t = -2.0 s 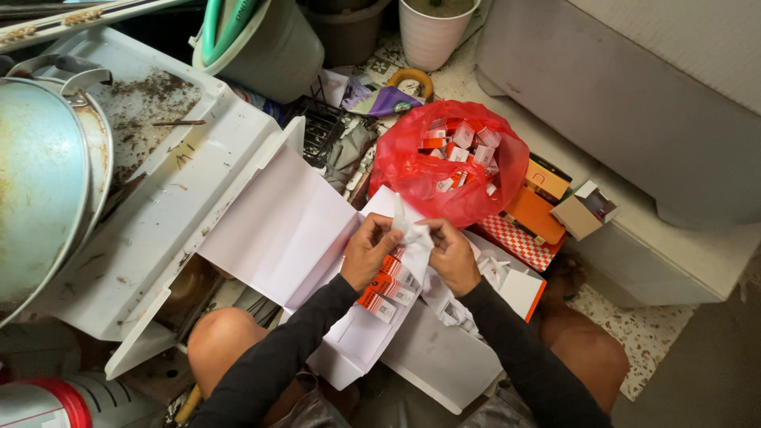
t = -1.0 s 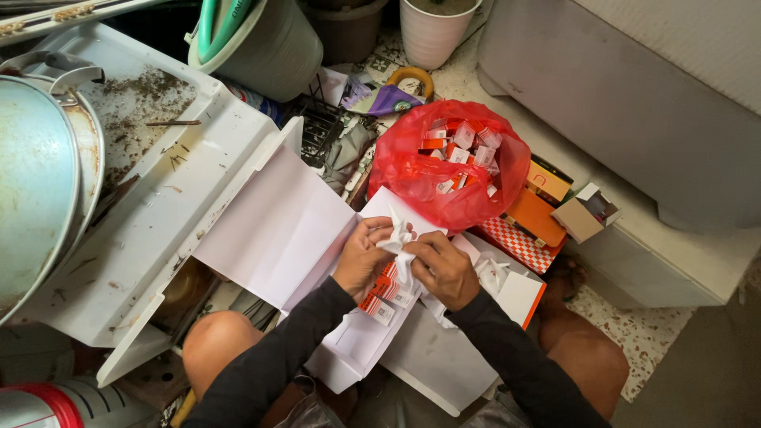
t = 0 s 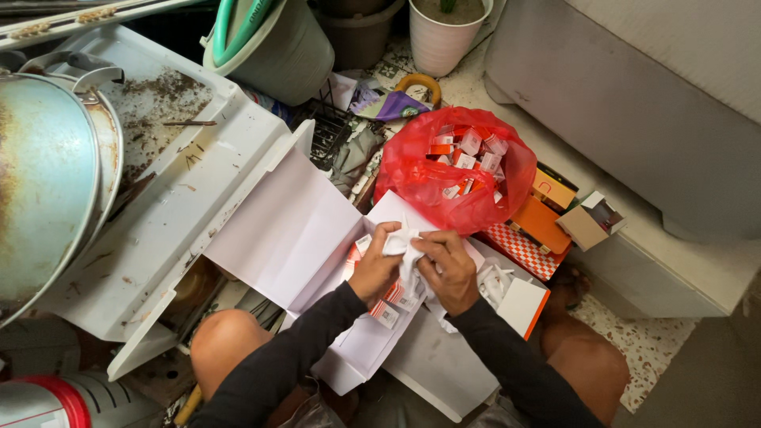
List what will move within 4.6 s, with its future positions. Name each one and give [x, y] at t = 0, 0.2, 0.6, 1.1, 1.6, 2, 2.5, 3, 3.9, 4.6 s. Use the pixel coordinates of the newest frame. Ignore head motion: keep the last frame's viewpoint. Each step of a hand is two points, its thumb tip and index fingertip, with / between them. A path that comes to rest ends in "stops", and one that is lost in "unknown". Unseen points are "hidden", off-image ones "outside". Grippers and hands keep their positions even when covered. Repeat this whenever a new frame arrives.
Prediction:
white cloth: [407, 252] [401, 256] [417, 256] [435, 249] [437, 265] [480, 240] [718, 126] [553, 191] stops
small white glue bottle: [404, 231] [395, 231] [398, 230] [397, 230] [406, 241] [418, 250] [391, 226] [366, 200] [381, 208] [396, 230]
small orange and white glue carton: hidden hidden hidden hidden hidden hidden hidden hidden [502, 180] [444, 224]
left hand: [412, 247]/[402, 226] [395, 226]/[403, 221] [399, 232]/[405, 224] [396, 234]/[400, 222] [404, 243]/[412, 231] [419, 255]/[428, 245] [391, 227]/[397, 217] [370, 208]/[370, 192] [385, 215]/[384, 199] [405, 238]/[396, 220]
right hand: [419, 251]/[412, 241] [413, 259]/[407, 254] [424, 251]/[417, 239] [419, 250]/[418, 243] [420, 260]/[433, 251] [494, 211]/[502, 207] [754, 144]/[755, 128] [512, 191]/[508, 172] [516, 185]/[526, 167] [469, 231]/[471, 216]

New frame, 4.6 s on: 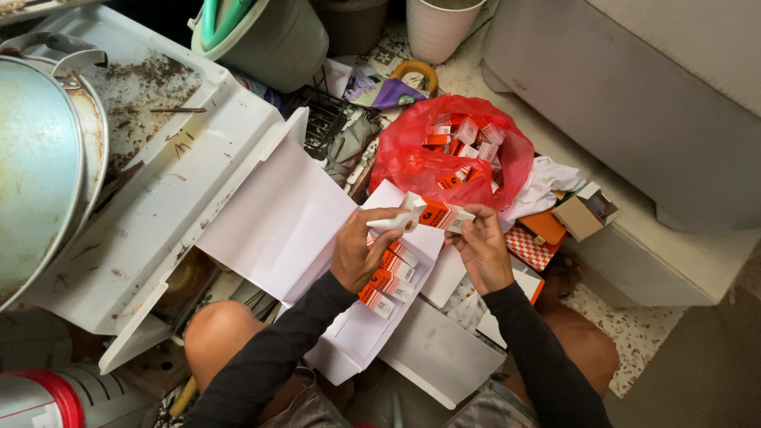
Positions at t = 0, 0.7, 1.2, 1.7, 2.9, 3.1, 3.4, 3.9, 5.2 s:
small orange and white glue carton: [441, 215] [439, 227] [436, 229] [419, 227] [429, 254] [429, 254] [428, 256] [428, 257] [372, 228]
left hand: [402, 230]/[394, 212] [399, 228]/[392, 213] [404, 234]/[395, 218] [410, 242]/[392, 210] [426, 261]/[422, 238] [426, 260]/[420, 231] [426, 261]/[427, 233] [429, 263]/[431, 238] [369, 214]/[358, 214]
right hand: [466, 222]/[469, 208] [467, 230]/[467, 217] [464, 233]/[461, 218] [435, 245]/[433, 234] [438, 243]/[446, 236] [439, 242]/[441, 234] [438, 245]/[438, 238] [437, 248]/[439, 242] [471, 231]/[475, 214]

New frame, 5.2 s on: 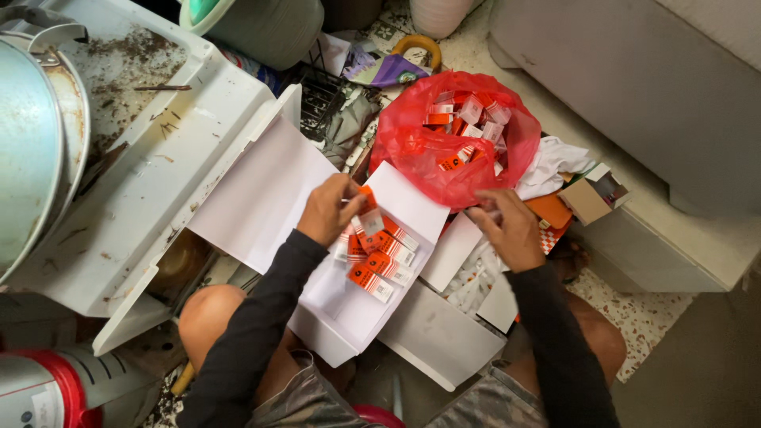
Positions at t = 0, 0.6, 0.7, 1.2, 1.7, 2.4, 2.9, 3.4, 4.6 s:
white cloth: [549, 165] [549, 165] [549, 165] [549, 165] [549, 165] [549, 165] [541, 174] [546, 173] [423, 239]
small orange and white glue carton: [369, 210] [363, 221] [362, 221] [360, 223] [355, 230] [346, 240] stops
small white glue bottle: hidden hidden hidden hidden hidden [441, 253] [412, 212] [403, 206] hidden
left hand: [366, 196]/[355, 196] [360, 257]/[365, 226] [364, 260]/[362, 227] [373, 254]/[357, 228] [381, 239]/[372, 225] [433, 261]/[438, 249] [408, 225]/[411, 207] [409, 220]/[414, 211] [409, 236]/[423, 234]
right hand: [471, 214]/[476, 195] [488, 246]/[486, 237] [488, 246]/[486, 235] [483, 258]/[480, 220] [485, 267]/[486, 225] [443, 260]/[445, 243] [538, 191]/[557, 158] [542, 187]/[547, 183] [418, 218]/[428, 209]

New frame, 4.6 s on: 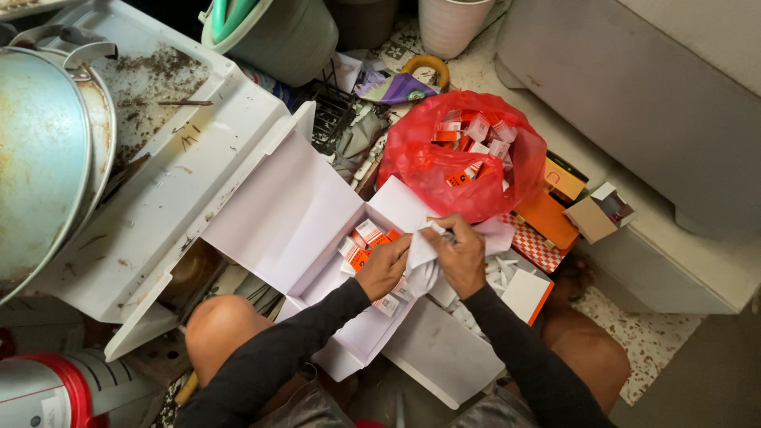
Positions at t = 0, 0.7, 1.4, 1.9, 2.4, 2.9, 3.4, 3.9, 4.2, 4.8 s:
small white glue bottle: hidden hidden hidden hidden [415, 224] [405, 221] [399, 214] [392, 206] [404, 218] [402, 226]
left hand: [414, 249]/[427, 247] [421, 243]/[421, 236] [416, 237]/[419, 233] [413, 234]/[415, 224] [423, 242]/[414, 230] [405, 224]/[398, 217] [427, 255]/[424, 236] [397, 218]/[388, 199] [414, 237]/[407, 211] [418, 241]/[401, 221]
right hand: [423, 232]/[433, 223] [440, 228]/[461, 216] [420, 239]/[434, 215] [428, 230]/[440, 211] [421, 231]/[426, 222] [413, 240]/[418, 231] [434, 228]/[440, 219] [425, 230]/[429, 222] [424, 233]/[431, 227] [425, 236]/[430, 224]

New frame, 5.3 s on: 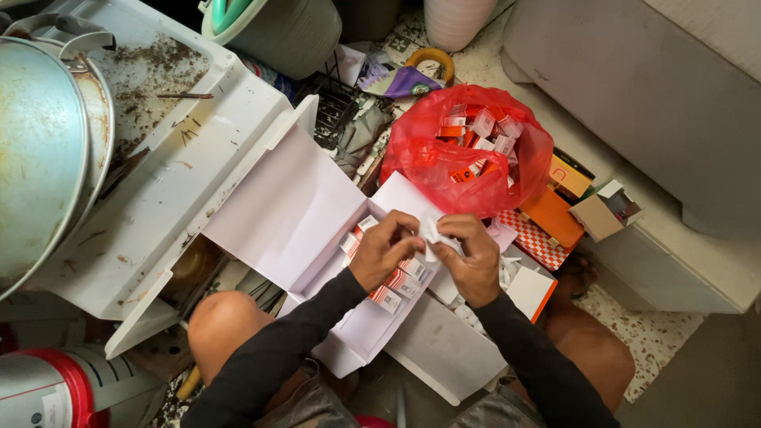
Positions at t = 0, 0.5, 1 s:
white cloth: [435, 238] [422, 248] [436, 232]
left hand: [427, 241]/[422, 230] [398, 215]/[395, 203] [401, 213]/[398, 203]

